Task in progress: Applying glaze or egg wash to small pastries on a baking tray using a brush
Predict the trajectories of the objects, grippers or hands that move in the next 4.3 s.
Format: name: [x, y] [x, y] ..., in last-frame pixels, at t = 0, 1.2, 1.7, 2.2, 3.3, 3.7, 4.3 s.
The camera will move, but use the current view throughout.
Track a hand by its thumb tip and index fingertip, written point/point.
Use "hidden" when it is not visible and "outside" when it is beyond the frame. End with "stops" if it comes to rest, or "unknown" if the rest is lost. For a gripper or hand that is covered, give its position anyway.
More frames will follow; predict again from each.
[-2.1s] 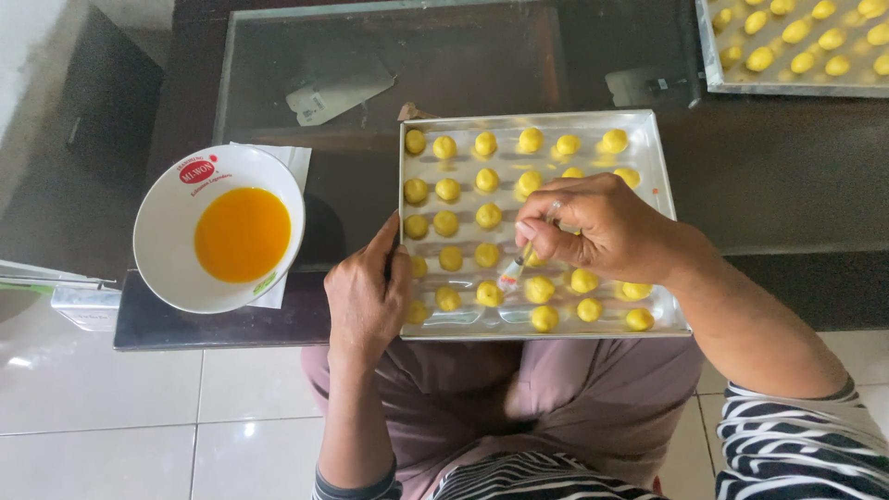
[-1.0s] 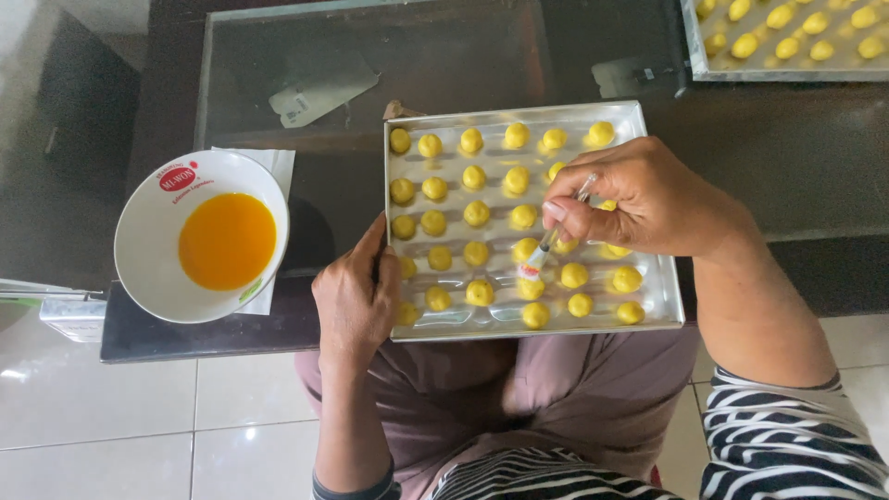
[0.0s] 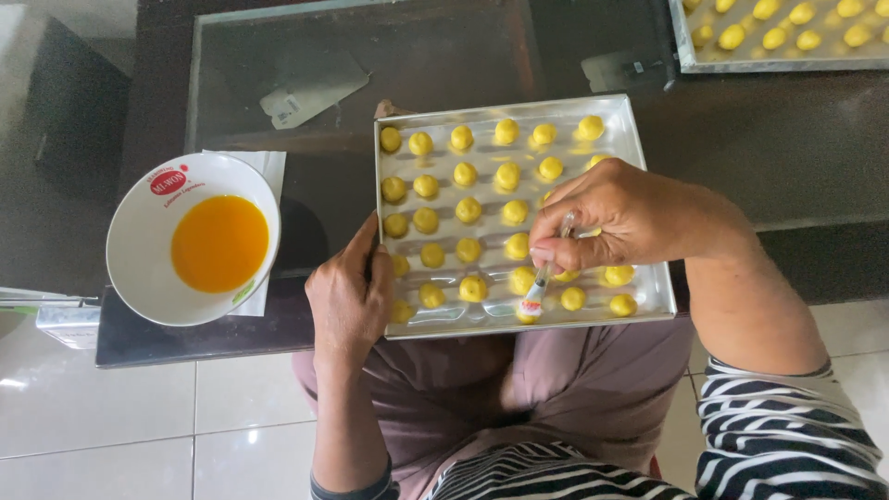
small pastry brush with clear handle: [546, 271] [599, 223] [588, 226] [633, 253] [642, 234] [641, 191] [631, 202]
right hand: [550, 273]/[543, 258] [609, 216]/[593, 192] [598, 220]/[583, 201] [638, 248]/[616, 224] [647, 226]/[630, 205] [659, 163]/[652, 160] [642, 184]/[631, 175]

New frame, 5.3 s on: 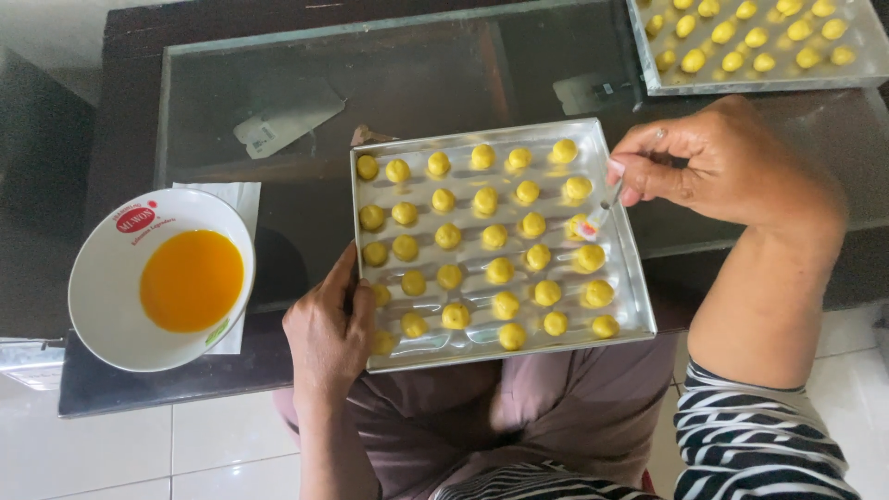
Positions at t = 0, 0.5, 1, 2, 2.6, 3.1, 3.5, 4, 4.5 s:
small pastry brush with clear handle: [610, 196] [602, 154] [607, 163] [596, 124] [551, 139] [566, 131] [560, 137] [522, 161] [519, 153]
right hand: [627, 174]/[620, 168] [616, 128]/[616, 127] [620, 133]/[621, 132] [613, 92]/[613, 102] [569, 122]/[566, 122] [584, 103]/[585, 112] [578, 110]/[578, 118] [544, 143]/[540, 157] [543, 139]/[536, 150]

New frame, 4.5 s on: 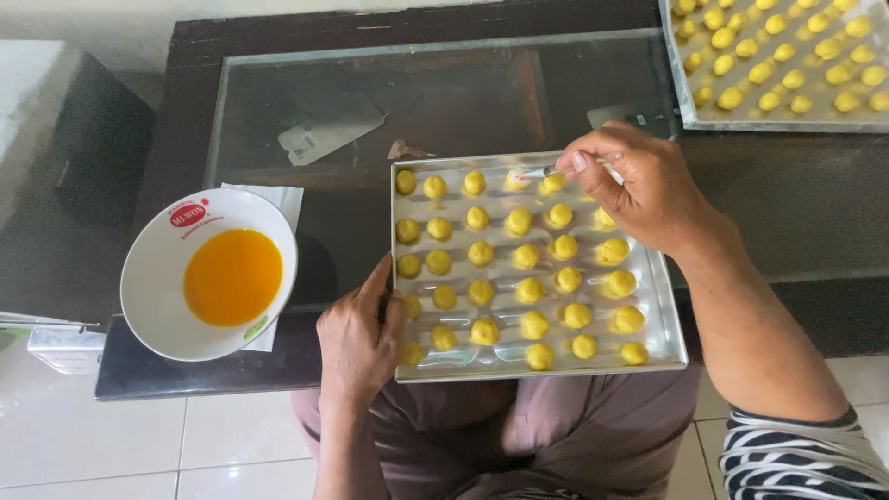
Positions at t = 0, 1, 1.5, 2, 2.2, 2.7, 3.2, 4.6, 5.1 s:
small pastry brush with clear handle: [550, 171] [553, 170] [541, 169] [542, 149] [493, 180] [504, 172] [464, 168] [441, 165] [449, 223]
right hand: [575, 159]/[566, 169] [577, 153]/[571, 169] [566, 152]/[559, 170] [565, 131]/[557, 145] [517, 170]/[505, 179] [528, 160]/[523, 175] [501, 168]/[489, 168] [463, 166]/[452, 167] [461, 207]/[461, 218]

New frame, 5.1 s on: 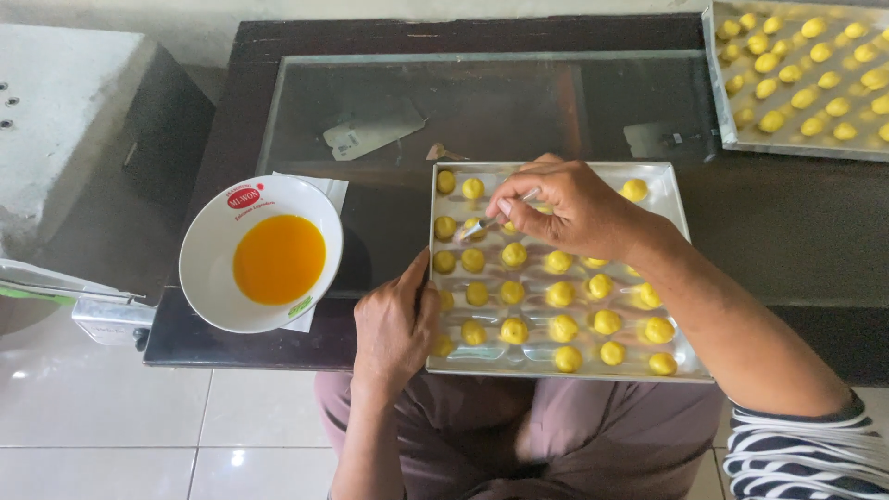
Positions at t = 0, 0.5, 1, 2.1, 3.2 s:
small pastry brush with clear handle: [490, 221] [481, 209] [510, 199] [540, 220] [580, 205]
right hand: [504, 206]/[501, 217] [505, 201]/[497, 211] [541, 194]/[525, 201] [566, 207]/[557, 224] [602, 187]/[600, 211]

